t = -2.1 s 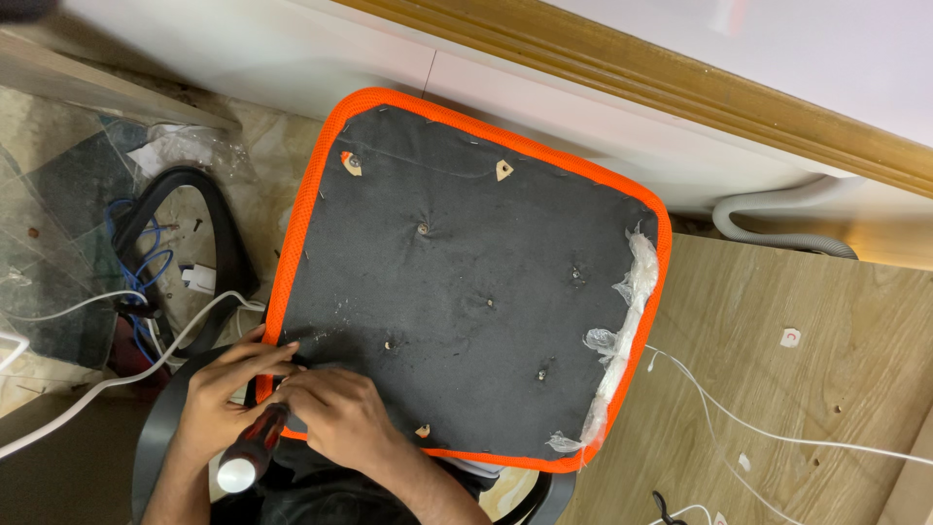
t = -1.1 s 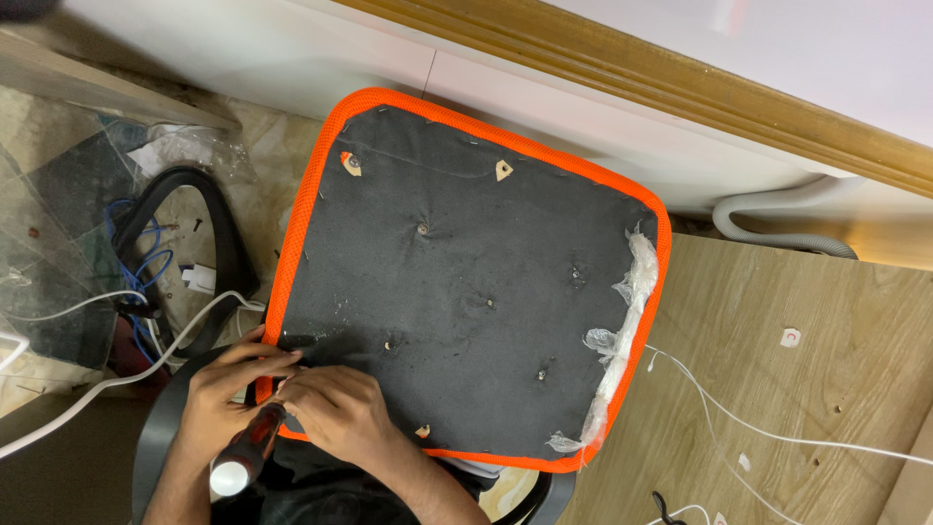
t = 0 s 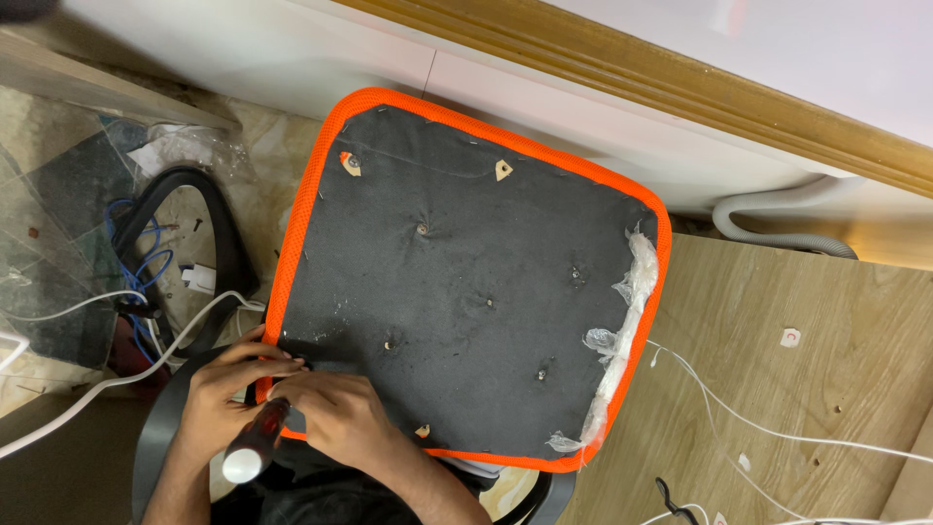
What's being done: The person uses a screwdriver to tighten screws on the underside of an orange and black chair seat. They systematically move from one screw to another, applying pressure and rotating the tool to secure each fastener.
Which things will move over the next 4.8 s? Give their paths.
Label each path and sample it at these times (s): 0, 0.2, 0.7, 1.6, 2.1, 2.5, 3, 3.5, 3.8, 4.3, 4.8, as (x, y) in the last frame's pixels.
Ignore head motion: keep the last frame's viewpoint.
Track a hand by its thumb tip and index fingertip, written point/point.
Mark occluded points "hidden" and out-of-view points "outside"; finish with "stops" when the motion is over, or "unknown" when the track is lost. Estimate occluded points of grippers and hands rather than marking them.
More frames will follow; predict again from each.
red and black screwdriver: (270, 420) (259, 427) (256, 424) (267, 433) (255, 453) (259, 449) (273, 454) (268, 470) stops
left hand: (295, 399)/(295, 363) (296, 398)/(295, 362) (289, 395)/(286, 369) (299, 396)/(295, 379) stops
right hand: (292, 394)/(285, 394) (285, 401)/(283, 400) (269, 415)/(267, 390) (287, 417)/(262, 399) (275, 432)/(264, 426) (275, 442)/(240, 416) (298, 425)/(276, 427) (259, 505)/(234, 480) (273, 485)/(257, 474) (253, 484)/(237, 475) (273, 481)/(240, 485)

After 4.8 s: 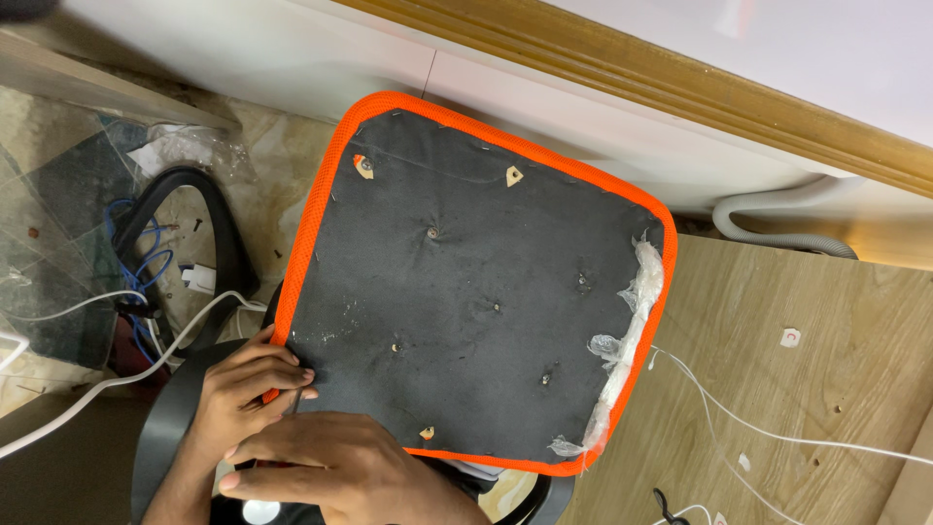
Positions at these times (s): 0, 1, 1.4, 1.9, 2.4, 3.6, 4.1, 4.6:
red and black screwdriver: (277, 465) (289, 423) (279, 416) (281, 442) (286, 423) (275, 419) (284, 429) (269, 430)
left hand: (305, 387)/(303, 382) (301, 389)/(295, 377) (297, 388)/(275, 376) (299, 390)/(296, 338) (300, 389)/(298, 346) (301, 388)/(301, 344) (301, 387)/(305, 350) (300, 394)/(288, 380)
right hand: (278, 480)/(245, 484) (298, 387)/(299, 391) (305, 392)/(281, 391) (291, 401)/(292, 403) (297, 389)/(293, 386) (305, 393)/(287, 392) (298, 390)/(295, 395) (285, 403)/(276, 388)

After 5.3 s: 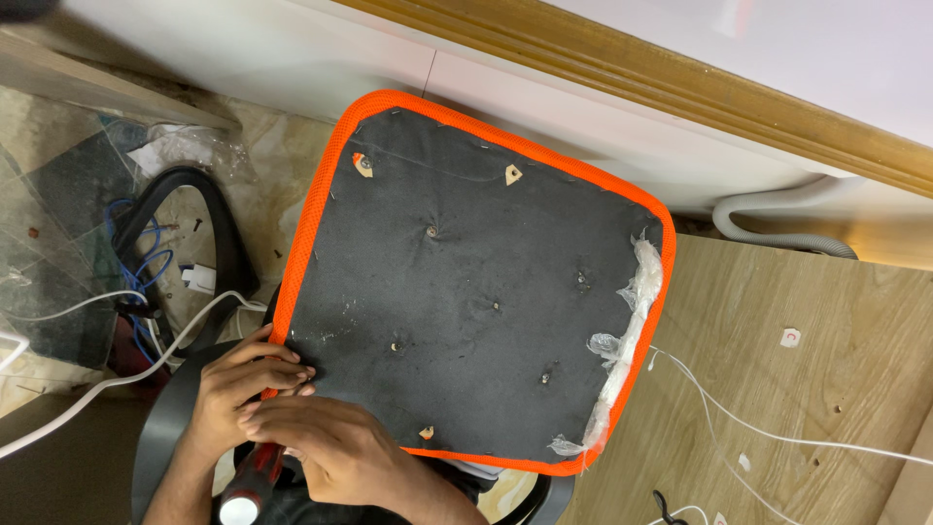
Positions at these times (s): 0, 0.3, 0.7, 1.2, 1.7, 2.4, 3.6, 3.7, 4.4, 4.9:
red and black screwdriver: (264, 458) (287, 439) (283, 435) (279, 442) (266, 459) (274, 446) (270, 416) (269, 420) (264, 426) (277, 410)
left hand: (309, 397)/(301, 382) (302, 389)/(301, 377) (302, 396)/(301, 378) (299, 398)/(301, 379) (306, 394)/(303, 380) (299, 398)/(302, 379) (295, 397)/(298, 370) (300, 407)/(299, 378) (298, 402)/(299, 378) (289, 401)/(299, 359)
right hand: (286, 436)/(258, 429) (276, 437)/(303, 416) (306, 433)/(278, 402) (307, 443)/(282, 414) (296, 449)/(270, 429) (278, 436)/(282, 422) (302, 397)/(280, 390) (297, 395)/(285, 393) (291, 395)/(290, 397) (299, 389)/(295, 386)

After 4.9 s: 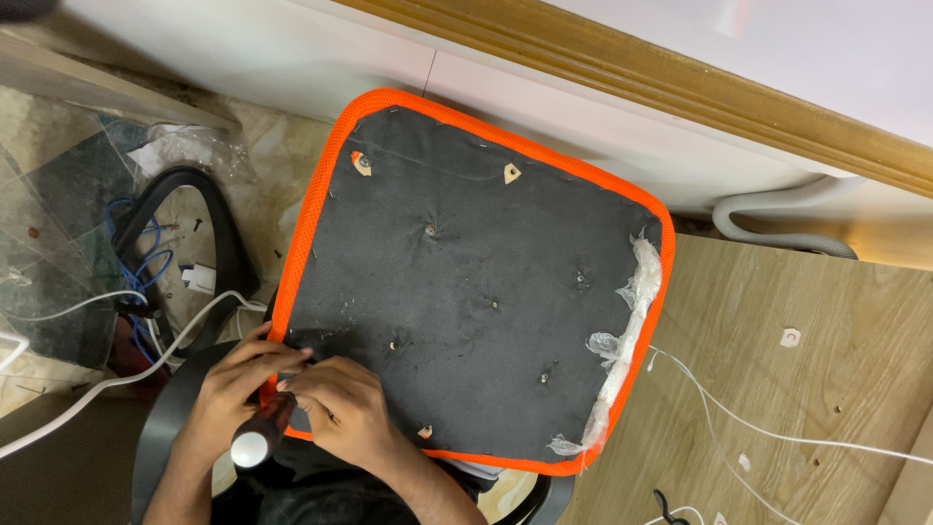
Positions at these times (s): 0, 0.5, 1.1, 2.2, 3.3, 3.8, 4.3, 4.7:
red and black screwdriver: (277, 410) (279, 407) (335, 389) (294, 419) (330, 398) (305, 407) (315, 399) (319, 402)
left hand: (289, 401)/(298, 359) (301, 394)/(293, 331) (306, 379)/(293, 319) (312, 388)/(311, 333) (316, 391)/(310, 339) (305, 386)/(307, 341) stops
right hand: (299, 389)/(294, 385) (305, 391)/(281, 383) (314, 390)/(299, 370) (303, 385)/(307, 385) (296, 386)/(320, 375) (298, 389)/(310, 379) (301, 384)/(309, 377) (308, 396)/(298, 379)

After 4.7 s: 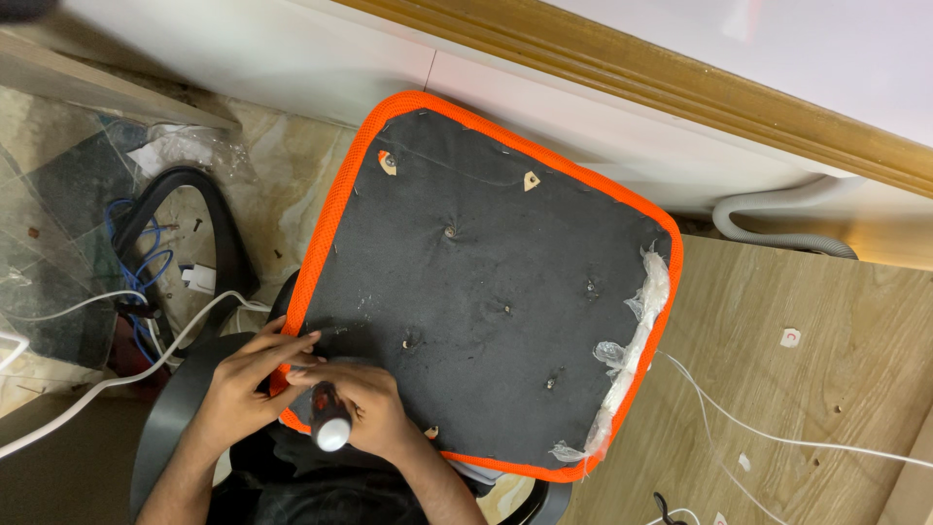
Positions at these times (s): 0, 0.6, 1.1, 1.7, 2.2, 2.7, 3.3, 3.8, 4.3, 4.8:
red and black screwdriver: (324, 398) (310, 395) (288, 393) (309, 396) (266, 414) (281, 391) (285, 396) (299, 427) (313, 431) (309, 440)
left hand: (311, 381)/(311, 337) (309, 380)/(291, 311) (305, 381)/(308, 332) (305, 380)/(309, 341) (304, 390)/(304, 342) (305, 385)/(300, 361) (303, 386)/(303, 368) (306, 381)/(309, 366) (306, 380)/(312, 368) (304, 397)/(307, 377)
right hand: (313, 392)/(303, 374) (324, 386)/(302, 372) (307, 387)/(310, 372) (299, 380)/(305, 365) (297, 384)/(292, 392) (293, 393)/(297, 377) (296, 436)/(312, 376) (290, 410)/(295, 385) (324, 427)/(304, 428) (273, 455)/(278, 447)

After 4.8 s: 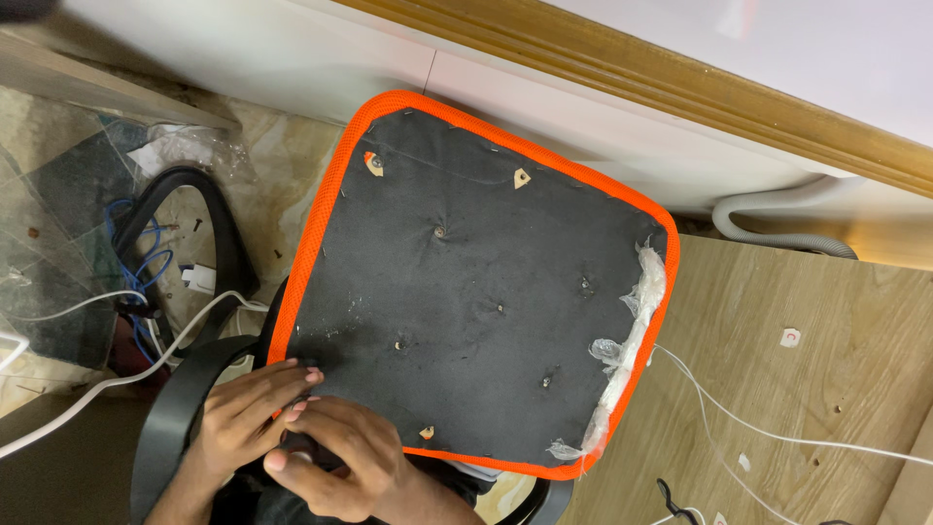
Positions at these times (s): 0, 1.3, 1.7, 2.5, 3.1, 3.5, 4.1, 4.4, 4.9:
orange and black chair seat: (472, 286) (469, 286) (470, 286) (470, 287) (465, 285) (459, 283) stops
red and black screwdriver: (306, 443) (302, 450) (291, 460) (293, 464) (298, 456) (312, 450) (320, 465) (327, 436) (549, 333)
left hand: (303, 399)/(306, 379) (306, 412)/(319, 386) (313, 410)/(316, 391) (313, 413)/(307, 397) (311, 406)/(308, 392) (295, 411)/(304, 389) (295, 401)/(308, 393) (302, 395)/(306, 392) (399, 347)/(370, 285)
right hand: (270, 458)/(275, 451) (321, 438)/(300, 443) (290, 469)/(255, 446) (283, 447)/(262, 447) (307, 445)/(282, 441) (292, 472)/(292, 435) (283, 499)/(303, 468) (295, 447)/(302, 410) (536, 340)/(538, 318)

